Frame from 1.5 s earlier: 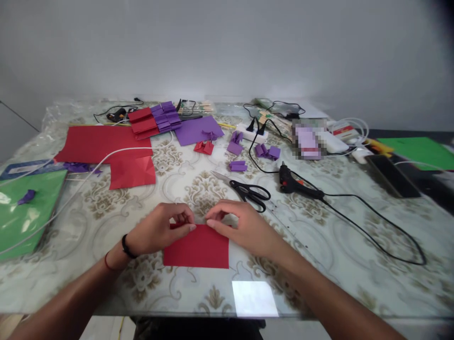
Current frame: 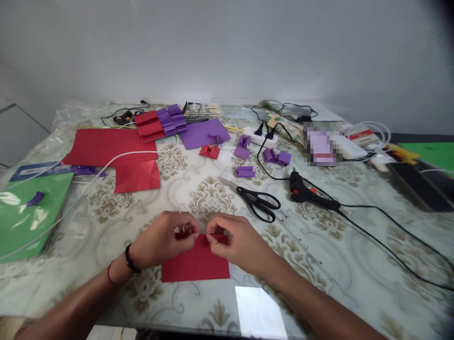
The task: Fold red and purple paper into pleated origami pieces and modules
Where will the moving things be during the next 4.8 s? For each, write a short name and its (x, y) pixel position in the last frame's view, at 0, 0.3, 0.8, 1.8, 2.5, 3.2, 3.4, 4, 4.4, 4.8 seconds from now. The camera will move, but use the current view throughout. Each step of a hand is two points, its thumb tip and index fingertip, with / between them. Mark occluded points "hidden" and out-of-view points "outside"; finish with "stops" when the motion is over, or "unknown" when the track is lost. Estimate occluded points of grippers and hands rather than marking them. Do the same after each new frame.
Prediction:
red paper sheet: (196, 258) (199, 261) (208, 243) (205, 262) (203, 249) (208, 245) (217, 227) (211, 247) (208, 255) (194, 230)
left hand: (192, 237)/(197, 239) (191, 239)/(197, 242) (177, 225)/(182, 229) (193, 238)/(197, 243) (191, 228)/(193, 235) (178, 227)/(182, 231) (173, 209)/(173, 212) (196, 224)/(198, 228) (200, 231)/(205, 233) (179, 205)/(180, 208)
right hand: (213, 238)/(211, 241) (211, 240)/(209, 244) (224, 230)/(222, 234) (219, 242)/(217, 245) (220, 230)/(219, 233) (228, 231)/(225, 235) (238, 222)/(236, 225) (225, 227)/(223, 232) (222, 234)/(221, 239) (243, 216)/(242, 218)

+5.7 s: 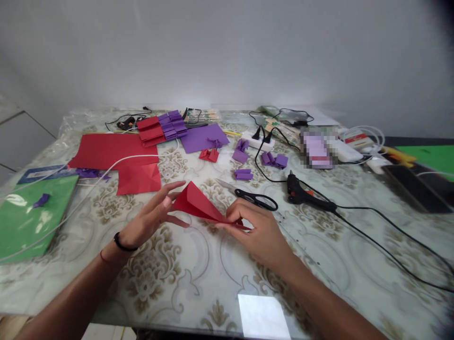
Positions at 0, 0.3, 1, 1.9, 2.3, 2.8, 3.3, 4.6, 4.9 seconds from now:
red paper sheet: (204, 206) (208, 217) (212, 225) (202, 226) (197, 231) (199, 256) (194, 264) (183, 240) (197, 246)
left hand: (174, 198)/(187, 183) (191, 216)/(193, 191) (189, 205)/(189, 222) (176, 213)/(182, 206) (181, 221)/(188, 201) (189, 224)/(197, 223) (184, 207)/(193, 202) (175, 212)/(169, 218) (187, 221)/(183, 227)
right hand: (217, 222)/(229, 230) (211, 222)/(223, 229) (227, 209)/(234, 217) (224, 210)/(228, 207) (221, 216)/(207, 218) (205, 230)/(203, 218) (203, 230)/(205, 226) (235, 227)/(235, 228) (218, 230)/(218, 232)

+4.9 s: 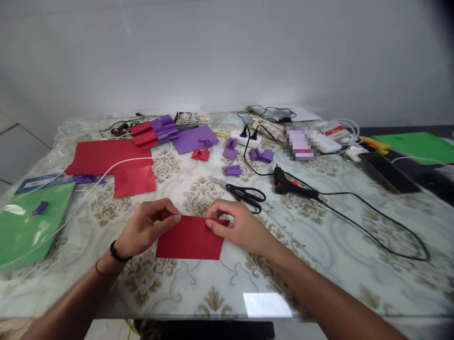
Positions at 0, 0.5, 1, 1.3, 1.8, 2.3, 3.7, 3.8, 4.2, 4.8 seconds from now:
red paper sheet: (191, 237) (196, 246) (197, 248) (200, 241) (201, 236) (186, 221) (196, 232) (197, 230) (199, 241) (200, 248)
left hand: (181, 215)/(178, 221) (187, 229)/(190, 232) (186, 233)/(190, 234) (179, 229)/(183, 230) (186, 220)/(190, 215) (173, 203)/(174, 208) (179, 208)/(179, 213) (180, 209)/(179, 211) (177, 210)/(186, 203) (162, 204)/(185, 207)
right hand: (209, 222)/(210, 223) (205, 230)/(204, 233) (205, 233)/(204, 237) (211, 231)/(209, 233) (212, 223)/(212, 226) (225, 206)/(225, 208) (223, 201)/(213, 202) (216, 204)/(212, 207) (216, 209)/(211, 205) (221, 208)/(208, 208)

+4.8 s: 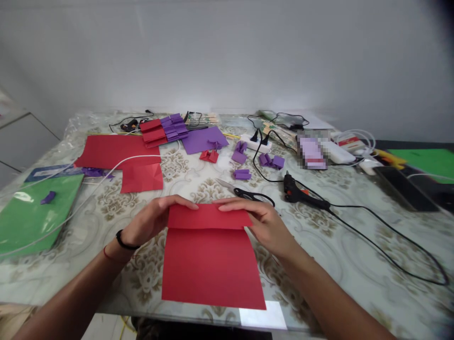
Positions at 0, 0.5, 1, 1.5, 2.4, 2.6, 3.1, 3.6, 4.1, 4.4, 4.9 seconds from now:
red paper sheet: (211, 251) (204, 243) (203, 235) (202, 228) (207, 224) (209, 230) (215, 235) (215, 239) (213, 251) (207, 254) (202, 243)
left hand: (175, 203)/(196, 208) (193, 216)/(196, 196) (191, 214)/(192, 202) (190, 216)/(193, 207) (200, 227)/(196, 212) (202, 231)/(194, 228) (206, 237)/(203, 234) (208, 240)/(210, 242) (207, 238)/(198, 253) (204, 230)/(178, 247) (203, 236)/(183, 240)
right hand: (232, 212)/(220, 211) (220, 215)/(213, 201) (221, 215)/(215, 203) (216, 227)/(212, 206) (216, 223)/(213, 193) (214, 233)/(211, 200) (215, 234)/(212, 226) (216, 238)/(212, 233) (217, 227)/(212, 239) (209, 230)/(214, 247) (215, 219)/(228, 236)

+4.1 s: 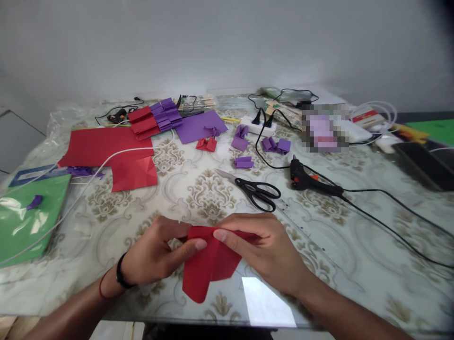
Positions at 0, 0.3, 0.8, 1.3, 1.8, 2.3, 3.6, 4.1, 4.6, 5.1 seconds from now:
red paper sheet: (211, 257) (204, 260) (199, 244) (191, 255) (206, 207) (204, 234) (199, 220) (197, 220) stops
left hand: (203, 241)/(195, 257) (200, 232)/(172, 252) (200, 236)/(179, 242) (200, 243)/(178, 246) (178, 210)/(171, 210) (188, 217)/(190, 203) (196, 222)/(194, 228) unknown
right hand: (214, 230)/(210, 243) (206, 233)/(212, 250) (212, 218)/(229, 236) (206, 228)/(219, 246) (230, 201)/(243, 219) (213, 218)/(212, 225) (206, 223)/(197, 224) (205, 225)/(198, 228) (205, 225)/(196, 227) (206, 228)/(196, 234)

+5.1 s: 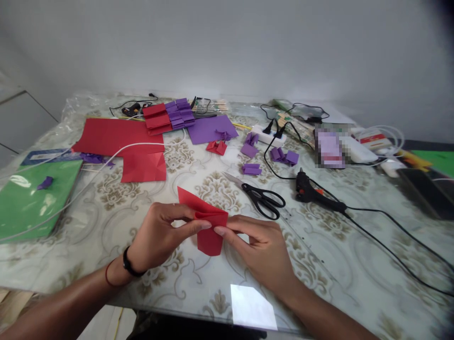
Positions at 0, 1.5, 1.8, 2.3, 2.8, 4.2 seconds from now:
red paper sheet: (208, 220) (212, 257) (214, 256) (210, 251) (219, 231) (216, 237)
left hand: (210, 222)/(204, 229) (208, 226)/(203, 222) (209, 232)/(201, 228) (206, 221)/(205, 225) (203, 223)/(199, 220) (206, 226)/(202, 237)
right hand: (216, 226)/(207, 230) (213, 229)/(225, 249) (213, 226)/(221, 247) (220, 224)/(223, 240) (228, 211)/(228, 211) (220, 233)/(224, 245)

